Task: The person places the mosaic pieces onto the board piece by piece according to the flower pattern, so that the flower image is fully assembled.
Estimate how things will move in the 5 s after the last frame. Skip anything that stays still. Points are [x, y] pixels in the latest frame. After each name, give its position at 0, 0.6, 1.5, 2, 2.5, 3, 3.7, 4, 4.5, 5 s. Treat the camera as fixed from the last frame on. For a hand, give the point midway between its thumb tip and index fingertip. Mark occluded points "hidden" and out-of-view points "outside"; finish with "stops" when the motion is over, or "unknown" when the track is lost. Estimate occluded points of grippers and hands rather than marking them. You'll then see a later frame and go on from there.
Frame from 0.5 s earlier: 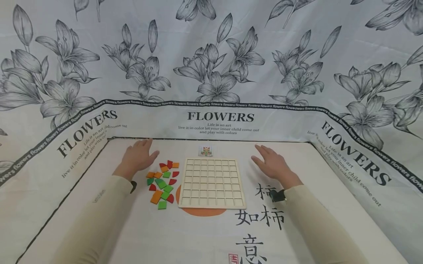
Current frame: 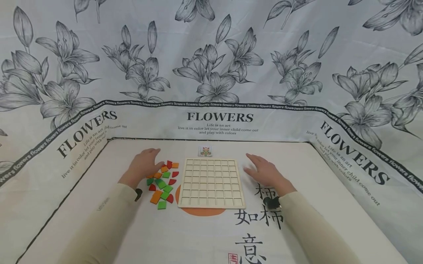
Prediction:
red quarter-circle tile: [175, 174] [175, 174] [175, 174] [176, 173] [181, 168] [192, 168] [207, 167] [211, 165] [217, 167] [219, 168]
left hand: [168, 157] [177, 167] [182, 177] [182, 175] [188, 168] [200, 167] [214, 165] [219, 163] [224, 164] [226, 165]
right hand: [252, 160] [246, 170] [245, 177] stops

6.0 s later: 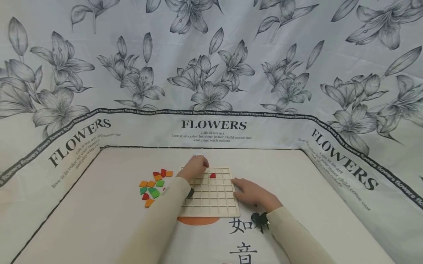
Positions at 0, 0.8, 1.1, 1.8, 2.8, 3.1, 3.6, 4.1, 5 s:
red quarter-circle tile: [156, 174] [156, 174] [156, 174] [156, 174] [156, 174] [153, 175] [155, 172] [171, 168] [195, 173]
left hand: [213, 167] [190, 165] [182, 166] [165, 175] [162, 175] [161, 178] [163, 172] [179, 167] [200, 171]

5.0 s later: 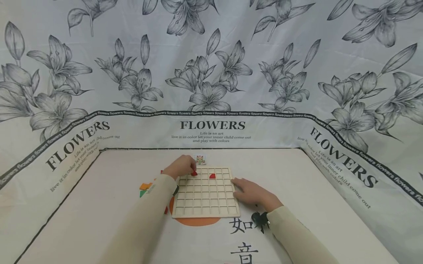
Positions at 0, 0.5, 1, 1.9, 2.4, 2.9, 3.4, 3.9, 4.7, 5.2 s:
red triangle tile: [163, 172] [163, 172] [163, 172] [163, 172] [163, 172] [163, 172] [162, 172] [161, 172] [165, 166] [177, 165]
left hand: [200, 171] [204, 172] [204, 174] [199, 173] [179, 170] [170, 172] [169, 174] [168, 176] [175, 171] [186, 169]

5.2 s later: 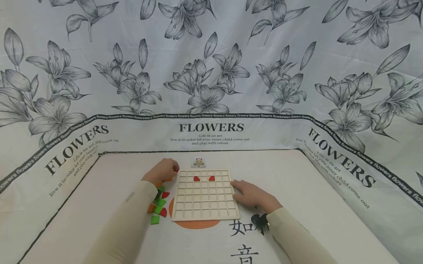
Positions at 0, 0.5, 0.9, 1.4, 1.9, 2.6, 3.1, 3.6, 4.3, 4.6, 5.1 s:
red triangle tile: [176, 168] [184, 169] [183, 173] [184, 173] [193, 170] [203, 175] [206, 177] hidden hidden hidden hidden
left hand: [185, 172] [194, 173] [191, 178] [191, 177] [202, 173] [211, 179] stops

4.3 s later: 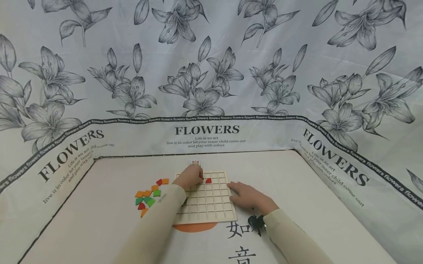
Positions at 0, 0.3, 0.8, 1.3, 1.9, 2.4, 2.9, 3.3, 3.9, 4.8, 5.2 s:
orange square tile: [165, 181] [165, 181] [165, 181] [165, 181] [165, 181] [165, 181] [168, 180] [173, 178] [187, 182] [200, 186] [202, 187]
left hand: [209, 181] [209, 180] [208, 180] [188, 173] [174, 181] [173, 182] [175, 180] [182, 178] [196, 182] [209, 185] [210, 186]

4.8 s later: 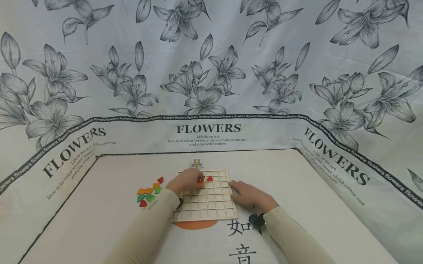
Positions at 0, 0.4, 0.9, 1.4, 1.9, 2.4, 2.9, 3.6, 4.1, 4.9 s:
orange square tile: [157, 186] [157, 186] [157, 186] [157, 186] [157, 186] [157, 186] [157, 186] [157, 185] [157, 183] [174, 181]
left hand: [210, 183] [211, 184] [210, 185] [205, 182] [184, 174] [166, 182] [165, 186] [165, 186] [165, 185] [183, 182]

